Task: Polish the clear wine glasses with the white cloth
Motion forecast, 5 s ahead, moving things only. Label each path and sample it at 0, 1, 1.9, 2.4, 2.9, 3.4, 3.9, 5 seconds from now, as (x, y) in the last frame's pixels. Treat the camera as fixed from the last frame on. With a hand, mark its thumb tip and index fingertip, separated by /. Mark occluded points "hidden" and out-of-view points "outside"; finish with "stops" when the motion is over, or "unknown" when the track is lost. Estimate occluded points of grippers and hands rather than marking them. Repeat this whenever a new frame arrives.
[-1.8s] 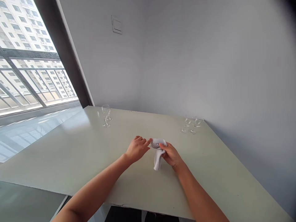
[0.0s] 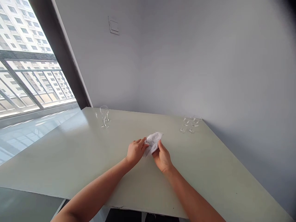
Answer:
white cloth: (153, 142) (149, 162) (151, 153) (147, 164) (150, 174) (150, 174) (150, 174) (150, 165)
clear wine glass: (151, 143) (144, 141) (138, 138) (137, 142) (146, 144) (175, 125) hidden (175, 124)
clear wine glass: (100, 119) (100, 119) (100, 119) (100, 119) (100, 119) (100, 119) (100, 119) (107, 124)
left hand: (147, 144)/(147, 140) (150, 147)/(148, 138) (143, 139)/(143, 142) (146, 144)/(141, 139) (148, 147)/(145, 143) (151, 154)/(152, 153) (149, 149)/(151, 148) (112, 122)/(110, 123)
right hand: (160, 140)/(154, 138) (150, 150)/(147, 153) (151, 149)/(149, 146) (149, 148)/(147, 153) (147, 149)/(143, 148) (171, 129)/(171, 132) unknown

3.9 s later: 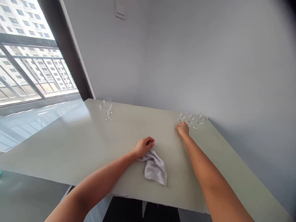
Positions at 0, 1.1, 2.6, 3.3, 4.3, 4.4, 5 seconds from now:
white cloth: (155, 168) (155, 159) (158, 163) (157, 166) (157, 139) (159, 138) (157, 142)
clear wine glass: (105, 112) (110, 117) (157, 149) (157, 150) (153, 146) (156, 146) (157, 144)
left hand: (152, 143)/(154, 143) (115, 115)/(113, 116) (153, 148)/(149, 150) (148, 148)/(144, 148) (145, 145)/(143, 148) (148, 147)/(145, 149) (149, 145)/(151, 135)

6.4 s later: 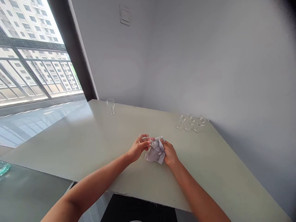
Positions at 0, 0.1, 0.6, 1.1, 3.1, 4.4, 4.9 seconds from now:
white cloth: (156, 152) (159, 144) (153, 155) (149, 164) (149, 164) (158, 137) (152, 151)
clear wine glass: (149, 142) (145, 140) (139, 133) hidden (172, 120) stops
clear wine glass: (111, 106) (111, 106) (111, 106) (111, 106) (111, 107) (148, 132) (150, 140)
left hand: (150, 141)/(149, 136) (147, 137)/(146, 136) (141, 133)/(143, 133) unknown
right hand: (161, 139)/(159, 142) (162, 142)/(159, 144) (154, 147)/(152, 145) (154, 144)/(154, 140) (161, 144)/(160, 150) (161, 133)/(160, 136) (154, 146)/(151, 142)

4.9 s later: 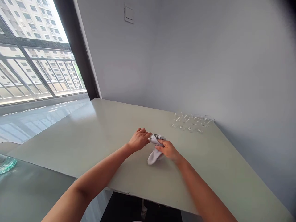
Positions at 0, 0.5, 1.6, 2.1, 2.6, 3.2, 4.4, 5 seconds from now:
white cloth: (155, 150) (163, 157) (158, 150) (170, 133) (163, 139) (160, 137) (160, 140) (154, 143)
clear wine glass: (154, 139) (159, 146) (158, 143) (153, 132) (160, 142) (161, 136) (153, 139) (143, 129)
left hand: (152, 141)/(152, 137) (155, 144)/(152, 151) (153, 146)/(151, 147) (147, 136)/(145, 137) (154, 145)/(151, 143) (155, 141)/(157, 133) (156, 139)/(151, 135) (149, 130)/(149, 133)
right hand: (157, 146)/(154, 142) (164, 152)/(160, 150) (161, 152)/(155, 149) (168, 141)/(165, 133) (163, 138)/(159, 138) (162, 140)/(157, 135) (158, 144)/(156, 142) (157, 150)/(149, 147)

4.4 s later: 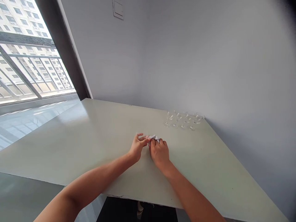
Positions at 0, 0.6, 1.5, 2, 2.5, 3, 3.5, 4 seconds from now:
white cloth: (154, 139) (147, 143) (148, 143) (146, 162) (146, 162) (146, 162) (147, 160) (149, 165)
clear wine glass: (146, 139) (136, 130) (136, 131) (139, 135) (153, 121) (160, 117) stops
left hand: (149, 138)/(144, 134) (142, 130)/(142, 133) (146, 135)/(141, 131) (146, 137)/(140, 131) (148, 140)/(145, 131) (148, 141)/(148, 136) (147, 140)/(148, 135) (150, 133)/(150, 129)
right hand: (151, 143)/(149, 142) (151, 150)/(142, 148) (155, 139)/(150, 139) (149, 142)/(147, 139) (151, 128)/(151, 129) (158, 122)/(157, 124) (156, 130)/(157, 137) (151, 160)/(150, 157)

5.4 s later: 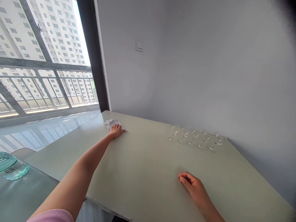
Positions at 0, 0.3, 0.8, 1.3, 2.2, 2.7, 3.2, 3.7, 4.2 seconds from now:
white cloth: (114, 126) (87, 132) (119, 153) (152, 169) (225, 178) (166, 174) (167, 178) stops
clear wine glass: (173, 133) (173, 133) (173, 133) (173, 133) (173, 133) (173, 133) (172, 131) (135, 124) (121, 123)
left hand: (124, 130)/(121, 126) (101, 137)/(97, 132) (125, 172)/(128, 156) (144, 165)/(143, 157) (146, 158)/(145, 152) (167, 139)/(162, 130) (175, 136)/(174, 134) (137, 125)/(137, 125) (127, 128)/(124, 125)
right hand: (181, 177)/(179, 179) (181, 177)/(179, 179) (182, 174)/(180, 177) (142, 188)/(146, 166) (217, 181)/(220, 173) (160, 176)/(163, 174) (160, 173)/(163, 177) stops

